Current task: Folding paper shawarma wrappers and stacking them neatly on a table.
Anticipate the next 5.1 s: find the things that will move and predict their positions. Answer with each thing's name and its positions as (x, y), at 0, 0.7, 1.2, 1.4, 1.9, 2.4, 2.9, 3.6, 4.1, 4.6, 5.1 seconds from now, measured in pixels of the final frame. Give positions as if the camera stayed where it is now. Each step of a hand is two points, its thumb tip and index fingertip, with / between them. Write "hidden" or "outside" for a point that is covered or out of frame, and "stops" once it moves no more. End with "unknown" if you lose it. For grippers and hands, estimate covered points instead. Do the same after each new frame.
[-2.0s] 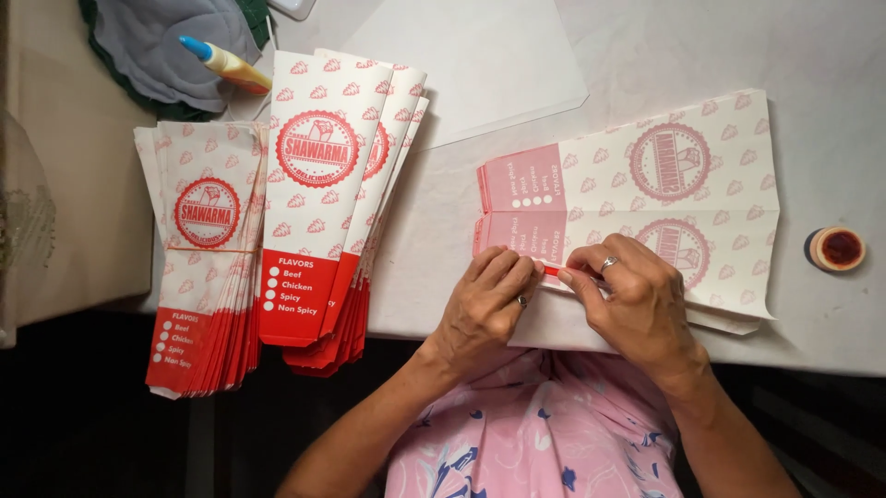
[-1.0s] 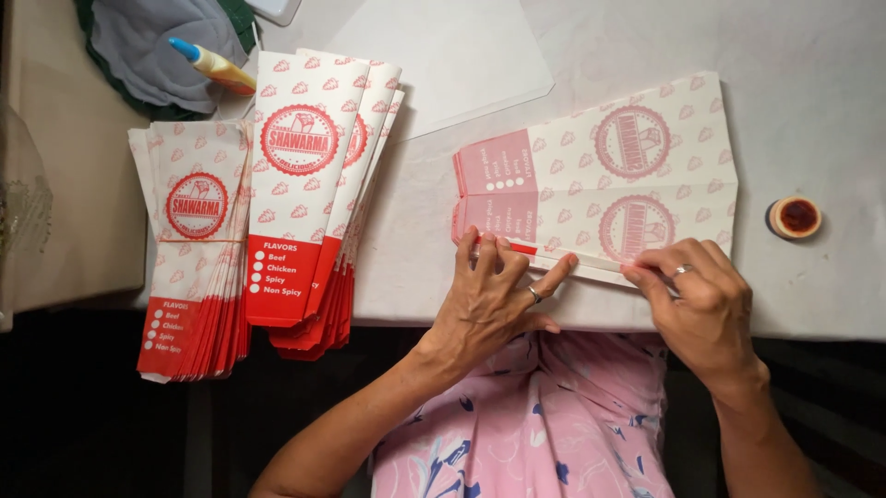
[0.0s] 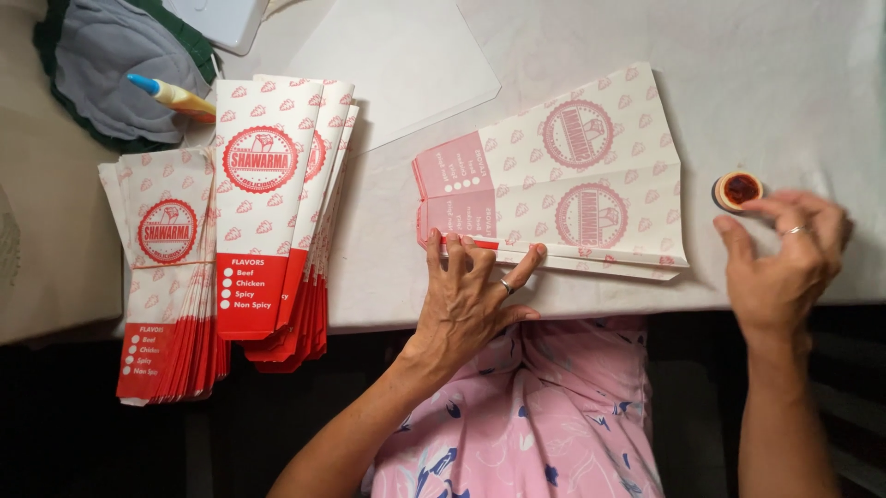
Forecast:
small round jar with orange rim: (738, 191) (675, 260) (678, 264) (651, 262) (586, 258) (523, 253) (486, 242) (435, 228) (402, 219) (389, 221) (389, 221)
left hand: (542, 312)/(542, 247) (542, 311)/(543, 249) (541, 309)/(542, 247) (540, 308)/(543, 248) (540, 311)/(534, 243) (539, 305)/(494, 230) (511, 261)/(493, 233) (501, 237)/(490, 225) (409, 217)/(394, 194) (457, 237)/(452, 246) (473, 255)/(453, 252)
right hand: (721, 216)/(749, 206) (669, 266)/(673, 247) (673, 266)/(676, 254) (607, 272)/(604, 256) (579, 272)/(583, 252) (515, 265)/(524, 210) (527, 264)/(531, 251) (533, 261)/(535, 247) (531, 257)/(536, 248) (534, 253)/(540, 250) (533, 256)/(542, 254)

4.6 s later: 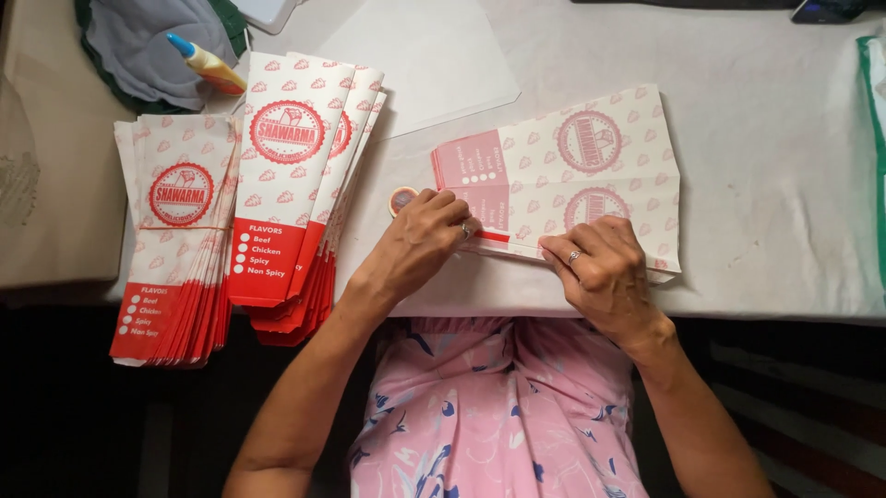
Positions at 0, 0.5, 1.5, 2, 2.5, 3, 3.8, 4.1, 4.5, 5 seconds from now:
red and white shawarma wrapper: (561, 184) (560, 189) (560, 182) (559, 184) (558, 178) (583, 135) (553, 179) (555, 193) (560, 200) (564, 202)
left hand: (467, 227)/(462, 235) (482, 244)/(463, 240) (457, 244)/(462, 255) (467, 239)/(471, 239) (527, 263)/(525, 247) (528, 269)/(517, 241) (530, 258)/(510, 210) (530, 260)/(510, 214) (501, 235)/(503, 222) (485, 203)/(482, 210)
right hand: (541, 246)/(546, 244) (540, 249)/(548, 248) (537, 247)/(545, 248) (536, 249)/(546, 244) (538, 240)/(544, 239) (554, 197)/(555, 202) (562, 111)/(565, 102) (528, 200)/(534, 206) (522, 219)/(525, 225) (544, 238)/(543, 234)

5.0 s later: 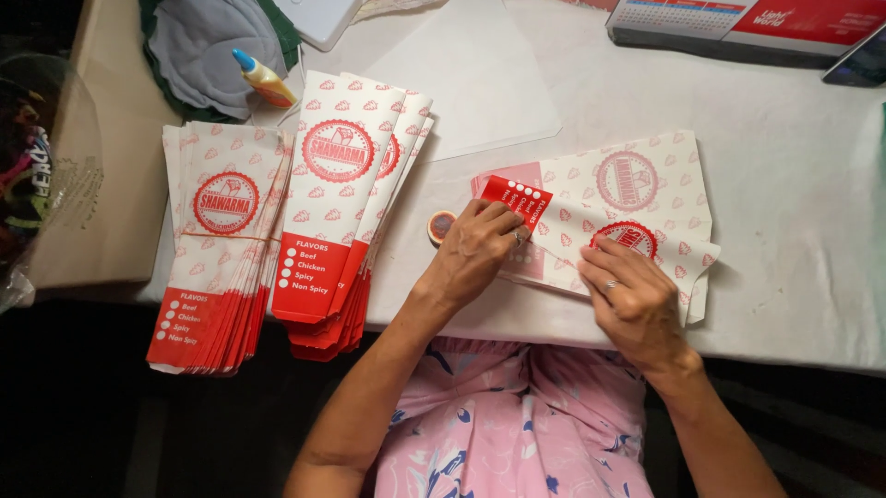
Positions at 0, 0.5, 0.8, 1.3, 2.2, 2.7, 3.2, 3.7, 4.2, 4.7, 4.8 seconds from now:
small round jar with orange rim: (442, 227) (442, 227) (442, 227) (442, 227) hidden hidden hidden hidden (752, 246) (759, 291) (763, 284)
red and white shawarma wrapper: (602, 238) (599, 232) (601, 234) (598, 232) (599, 236) (608, 228) (597, 231) (596, 235) (601, 236) (602, 226) (595, 216)
left hand: (523, 232)/(519, 239) (525, 231)/(517, 241) (519, 232)/(513, 244) (533, 237)/(531, 244) (581, 287)/(572, 253) (586, 321)/(573, 267) (588, 324)/(576, 244) (583, 326)/(572, 258) (547, 237)/(545, 252) (548, 235)/(541, 256) (546, 230)/(551, 225)
right hand: (580, 271)/(579, 267) (625, 278)/(624, 276) (628, 281)/(628, 279) (638, 283)/(630, 278) (436, 234)/(433, 231) (497, 195)/(492, 178) (693, 231)/(700, 218) (507, 204)/(506, 190) (736, 242)/(744, 230) (743, 275)/(748, 271) (749, 273)/(757, 263)

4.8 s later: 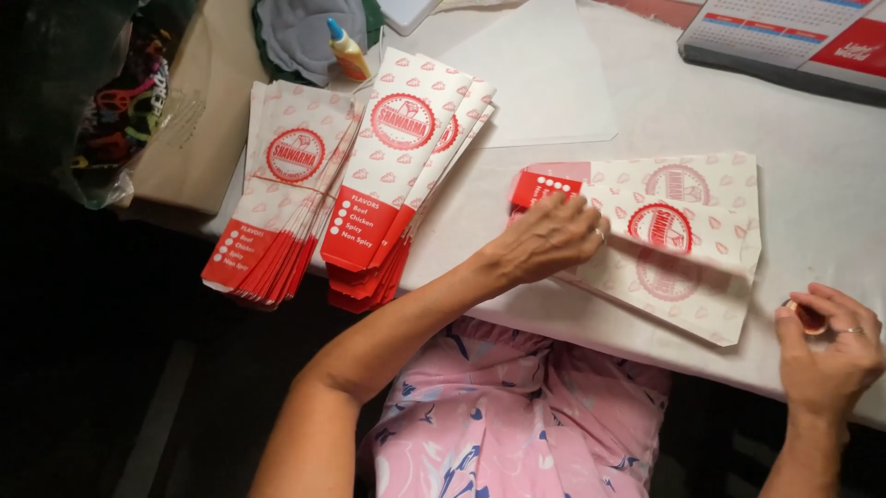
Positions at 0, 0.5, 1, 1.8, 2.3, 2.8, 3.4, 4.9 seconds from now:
red and white shawarma wrapper: (637, 221) (383, 144) (393, 139) (391, 147) stops
red and white shawarma wrapper: (637, 263) (637, 263) (637, 263) (644, 213) (639, 210) (644, 201) (642, 196) (663, 201)
left hand: (586, 226)/(591, 222) (427, 210)/(352, 164) (438, 212)/(378, 152) (571, 259)/(560, 265) (565, 242)/(561, 257) (548, 248)/(543, 247) (543, 237)/(532, 242) (573, 297)/(592, 255)
right hand: (792, 305)/(802, 294) (729, 295)/(749, 282) (636, 301)/(647, 292) (654, 293)/(653, 291) (655, 287)/(656, 288) (576, 270)/(582, 272) (583, 257)/(593, 266) (621, 276)/(632, 274)

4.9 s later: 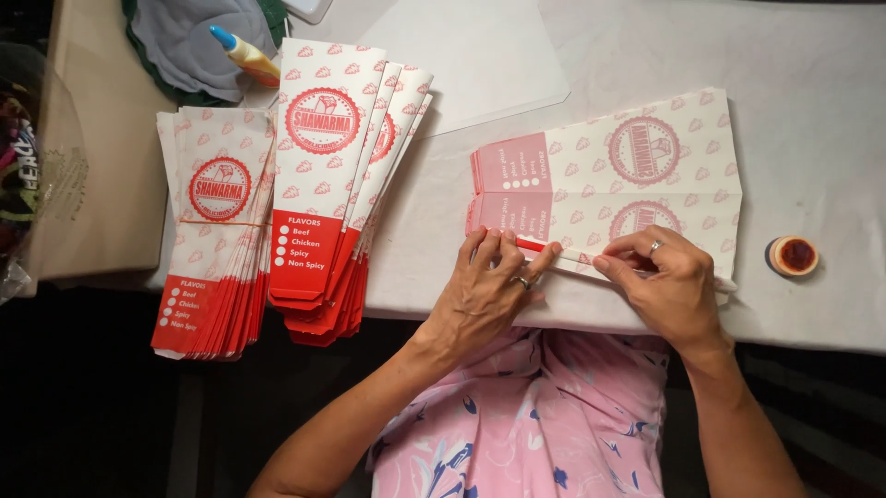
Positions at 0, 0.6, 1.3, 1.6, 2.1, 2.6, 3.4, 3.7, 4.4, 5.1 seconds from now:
small round jar with orange rim: (792, 256) (792, 256) (792, 256) (792, 256) (787, 258) (760, 269) (713, 289) (562, 253) (536, 245) hidden
left hand: (544, 291)/(556, 245) (574, 336)/(591, 257) (575, 330)/(589, 258) (575, 329)/(587, 255) (574, 329)/(587, 259) (575, 333)/(585, 254) (576, 324)/(587, 256) (569, 329)/(553, 231) (563, 291)/(544, 236) (499, 228)/(491, 211)
right hand: (593, 257)/(605, 254) (631, 268)/(645, 269) (660, 275)/(681, 282) (657, 273)/(678, 278) (779, 263)/(797, 260) (604, 279)/(598, 268) (708, 291)/(707, 285) (546, 261)/(568, 219) (557, 280)/(579, 253) (587, 280)/(592, 264)

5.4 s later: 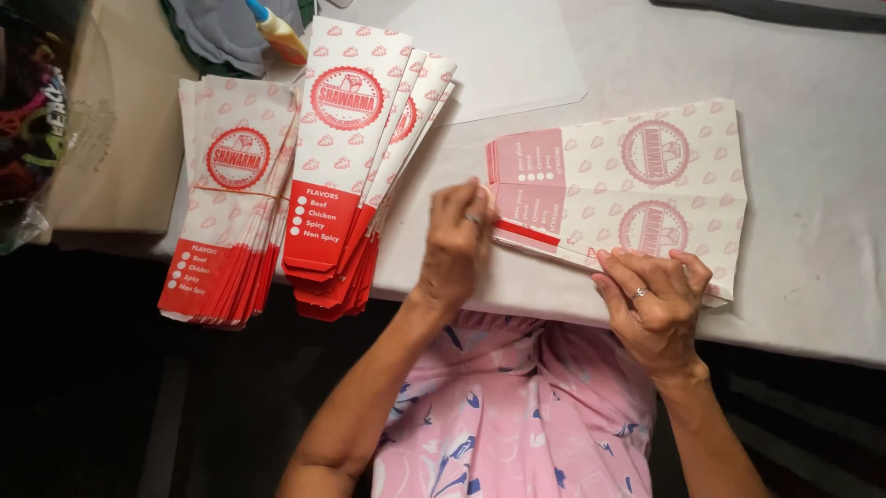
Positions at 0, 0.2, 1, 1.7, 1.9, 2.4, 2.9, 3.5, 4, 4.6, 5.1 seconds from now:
red and white shawarma wrapper: (623, 192) (622, 194) (624, 192) (629, 221) (798, 103) (629, 189) (619, 185) (618, 202) (619, 207) stops
left hand: (496, 206)/(488, 193) (463, 198)/(464, 175) (514, 241)/(514, 249) (584, 285)/(576, 260) (583, 285)/(573, 265) (587, 265)/(582, 217) (590, 267)/(581, 221) (588, 266)/(577, 218) (528, 199)/(530, 200) (513, 193)/(528, 208) (518, 201)/(530, 213)
right hand: (594, 275)/(602, 256) (595, 262)/(599, 255) (592, 256)/(604, 258) (632, 239)/(631, 238) (855, 154)/(834, 185) (585, 236)/(593, 242) (656, 115)/(658, 107) (612, 242)/(616, 245) (615, 247)/(620, 250) (661, 266)/(655, 262) (671, 260)/(667, 271)

